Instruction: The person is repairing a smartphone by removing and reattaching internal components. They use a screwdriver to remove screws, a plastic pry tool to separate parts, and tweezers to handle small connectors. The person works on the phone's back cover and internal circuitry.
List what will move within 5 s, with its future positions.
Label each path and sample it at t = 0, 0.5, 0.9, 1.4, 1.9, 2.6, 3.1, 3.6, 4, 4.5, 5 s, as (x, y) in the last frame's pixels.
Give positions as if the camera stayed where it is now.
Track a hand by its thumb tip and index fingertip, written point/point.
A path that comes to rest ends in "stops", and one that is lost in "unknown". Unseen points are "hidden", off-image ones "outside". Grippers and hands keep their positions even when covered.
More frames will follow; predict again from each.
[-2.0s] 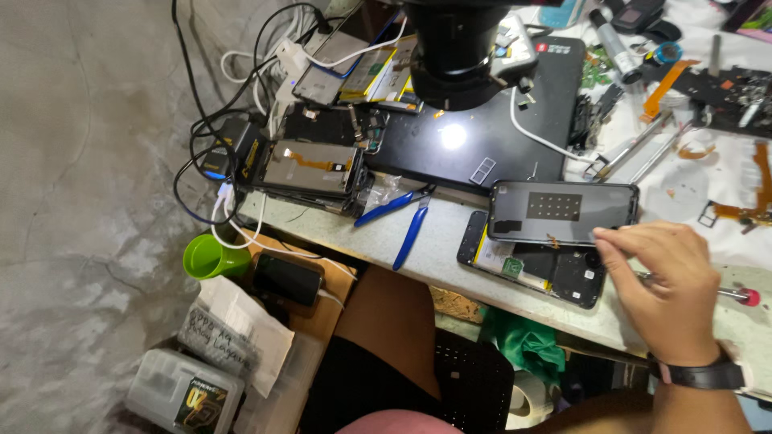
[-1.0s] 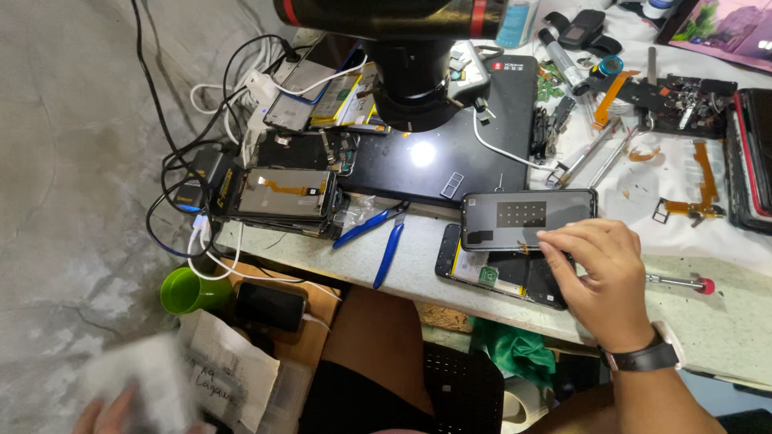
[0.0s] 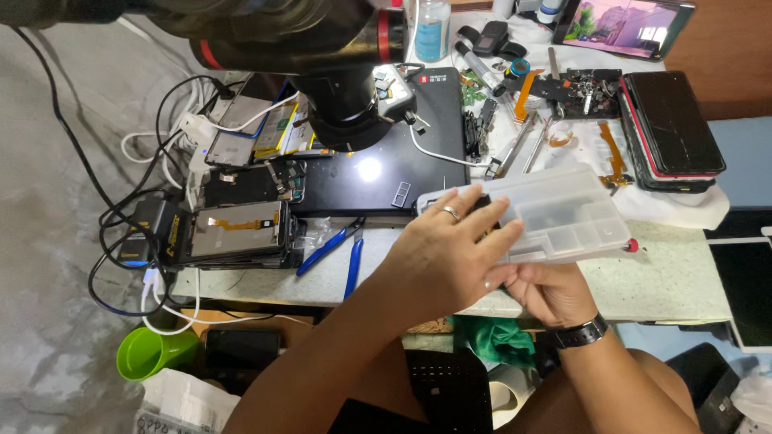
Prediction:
clear plastic tool box: (531, 219) (529, 218) (540, 215) (552, 214) (534, 207) (547, 186) (548, 179) (546, 178) (553, 176) (554, 174) (545, 169)
silver screwdriver with purple cap: hidden hidden hidden hidden (527, 236) (527, 236) (527, 236) (552, 216) (545, 202) (541, 202) (556, 187)
left hand: (509, 278)/(517, 221) (522, 270)/(514, 252) (526, 270)/(523, 255) (498, 276)/(514, 220) (498, 130)/(463, 99) (522, 212)/(525, 206) (494, 219)/(504, 215) (504, 237)/(493, 228) (504, 223)/(502, 214) (499, 223)/(497, 214) (536, 248)/(521, 237)
right hand: (522, 271)/(520, 210) (521, 259)/(518, 212) (525, 262)/(525, 214) (545, 264)/(539, 199) (538, 271)/(519, 204) (550, 273)/(535, 215) (547, 270)/(537, 210) stops

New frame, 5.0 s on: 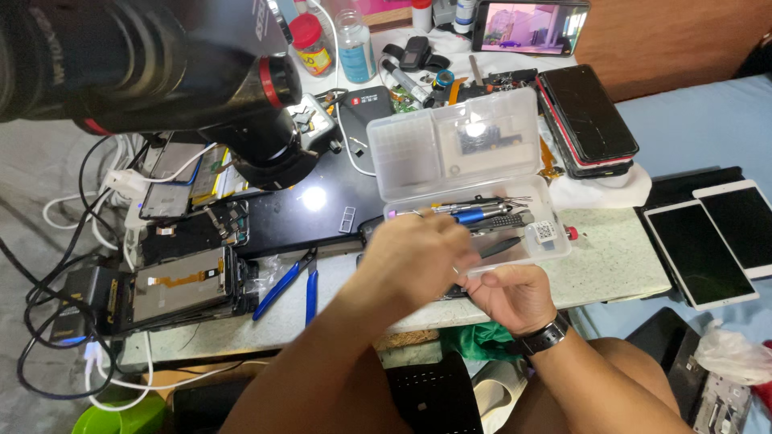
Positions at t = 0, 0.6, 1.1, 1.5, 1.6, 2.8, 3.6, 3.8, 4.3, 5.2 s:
clear plastic tool box: (466, 187) (473, 191) (472, 192) (505, 178) (538, 161) (414, 119) stops
phone back cover: hidden hidden hidden (403, 244) (403, 244) (403, 244) (403, 244) (414, 235) (421, 227) (421, 227)
black pry tool with blue tip: (495, 250) (473, 235) (461, 236) (371, 265) (343, 278) (363, 195) (370, 203) (356, 246) (401, 288) hidden
left hand: (474, 262)/(460, 252) (443, 254)/(456, 238) (440, 255)/(456, 229) (359, 293)/(373, 261) (340, 305)/(354, 283) (353, 187)/(359, 178) (390, 211)/(364, 193) (354, 260)/(359, 232) (404, 302)/(422, 286) (451, 299)/(451, 288)
right hand: (489, 279)/(471, 219) (491, 278)/(473, 220) (494, 279)/(470, 218) (538, 246)/(509, 198) (563, 226)/(537, 181) (511, 144)/(506, 127) (486, 247)/(483, 230) (469, 291)/(467, 260) (471, 305)/(462, 281) (479, 299)/(471, 282)

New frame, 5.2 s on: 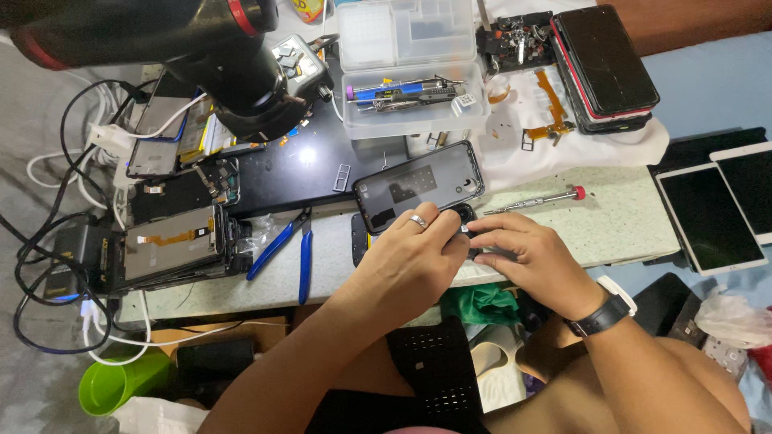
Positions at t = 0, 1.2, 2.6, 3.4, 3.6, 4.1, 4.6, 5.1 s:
thin metal tool with dark handle: hidden hidden hidden (454, 76) (445, 32) (434, 65) hidden hidden
left hand: (451, 260)/(452, 248) (474, 256)/(468, 246) (399, 88)/(404, 94) (431, 87)/(423, 88) (412, 56)/(414, 52) (405, 78)/(414, 67) (394, 69)/(406, 68) (401, 66)/(402, 74)
right hand: (481, 261)/(473, 243) (488, 262)/(478, 243) (492, 267)/(484, 261) stops

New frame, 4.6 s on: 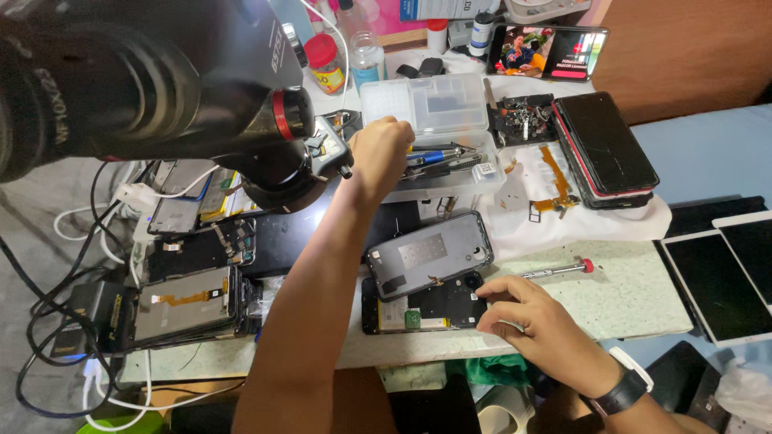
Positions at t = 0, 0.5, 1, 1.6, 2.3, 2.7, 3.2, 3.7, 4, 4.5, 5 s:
left hand: (399, 141)/(409, 141) (405, 139)/(406, 146) (416, 144)/(417, 150) (447, 168)/(443, 168) (447, 339)/(449, 325) (452, 333)/(457, 325) (440, 324)/(454, 313) (451, 331)/(462, 318) (451, 335)/(460, 320) (479, 317)/(479, 310) (478, 317)/(482, 313)
right hand: (492, 332)/(486, 327) (493, 332)/(483, 326) (492, 334)/(485, 329) (490, 332)/(486, 325) (486, 331)/(480, 321) (484, 330)/(479, 314) (482, 328)/(477, 312) (483, 329)/(477, 316) (485, 327)/(478, 315) (483, 325)/(475, 304) (485, 323)/(477, 301)

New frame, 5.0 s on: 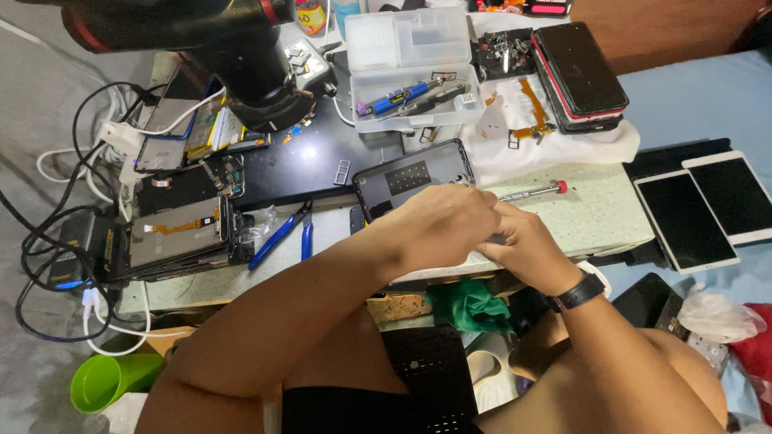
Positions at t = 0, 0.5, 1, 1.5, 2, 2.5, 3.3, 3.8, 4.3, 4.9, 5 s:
left hand: (467, 235)/(471, 231) (461, 235)/(466, 234) (463, 235)/(459, 237) (466, 235)/(464, 238) (480, 238)/(477, 243) (474, 230)/(472, 230) (490, 234)/(479, 238) (494, 235)/(487, 229) (493, 219)/(489, 219) (486, 234)/(489, 237) (476, 235)/(477, 233)
right hand: (474, 247)/(467, 226) (479, 245)/(467, 226) (477, 243)/(469, 225) (479, 243)/(475, 229) (479, 242)/(471, 218) (477, 242)/(471, 220) (481, 240)/(475, 220) (481, 236)/(483, 226) (479, 241)/(484, 232) (480, 240)/(472, 216) (482, 241)/(472, 213)

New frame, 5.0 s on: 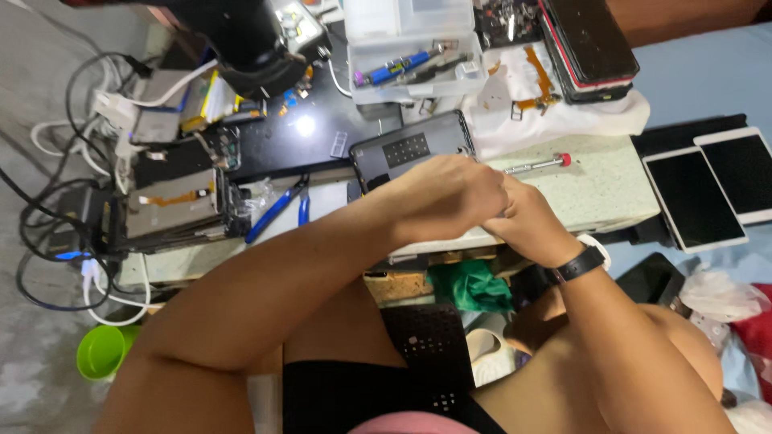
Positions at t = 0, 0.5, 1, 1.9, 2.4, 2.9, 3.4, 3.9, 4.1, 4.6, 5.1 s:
phone back cover: (411, 149) (411, 149) (411, 149) (411, 149) (411, 149) (411, 149) (411, 149) (425, 161) (417, 144) (409, 139) (409, 144)
thin metal tool with dark handle: hidden hidden hidden hidden hidden hidden (382, 188) (349, 177) (344, 169) (360, 179) (371, 185)
left hand: (475, 208)/(476, 207) (477, 208)/(474, 209) (473, 209)/(471, 212) (466, 201)/(456, 200) (483, 203)/(482, 195) (435, 179)/(431, 173) (376, 195)/(356, 197) (369, 171)/(349, 172) (362, 155)/(343, 166) stops
right hand: (482, 216)/(472, 188) (481, 214)/(472, 195) (476, 214)/(470, 181) (479, 218)/(469, 200) (476, 215)/(476, 200) (472, 224)/(463, 213) (480, 230)/(470, 223) (464, 202)/(463, 187) (459, 198)/(462, 184) (446, 231)/(450, 173) (447, 235)/(444, 175)

